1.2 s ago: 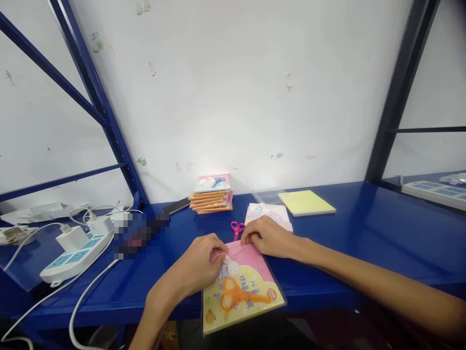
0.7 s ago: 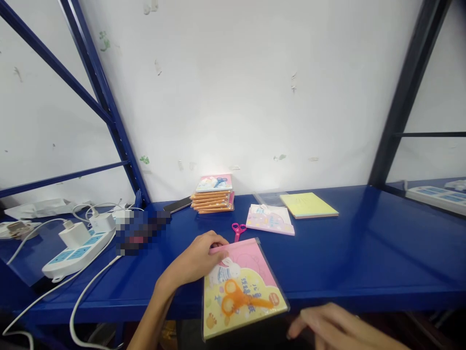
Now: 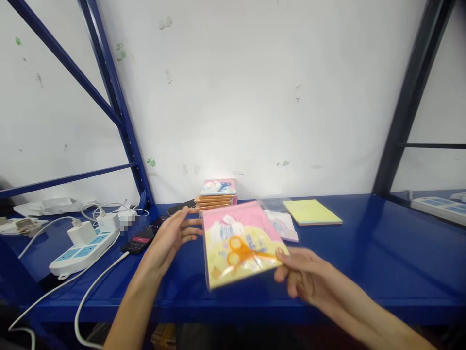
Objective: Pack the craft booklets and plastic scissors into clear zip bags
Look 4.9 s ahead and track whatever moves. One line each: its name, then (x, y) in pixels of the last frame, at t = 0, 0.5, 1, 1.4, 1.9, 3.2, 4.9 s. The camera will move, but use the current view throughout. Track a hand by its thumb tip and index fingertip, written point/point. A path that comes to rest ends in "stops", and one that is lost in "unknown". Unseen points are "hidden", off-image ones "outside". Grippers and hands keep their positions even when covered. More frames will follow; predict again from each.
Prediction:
bagged craft booklet with orange scissors: (242, 243) (225, 186) (229, 185) (221, 184) stops
yellow stack of craft sheets: (312, 212) (312, 212) (312, 212) (312, 212) (312, 212) (321, 240) (348, 309)
pink illustrated booklet cover: (280, 226) (280, 226) (280, 226) (280, 226) (275, 224) (252, 237) (252, 237)
left hand: (192, 210)/(200, 212) (196, 216)/(198, 214) (209, 222)/(209, 223) (212, 224)/(212, 227) (224, 233)/(224, 236) (261, 258)/(269, 262) (293, 282)/(326, 291)
right hand: (275, 250)/(269, 259) (234, 186)/(236, 199) (236, 198)/(239, 194) (229, 192)/(231, 198) (260, 206)/(264, 212) (301, 217)/(313, 223) (316, 255)/(298, 227)

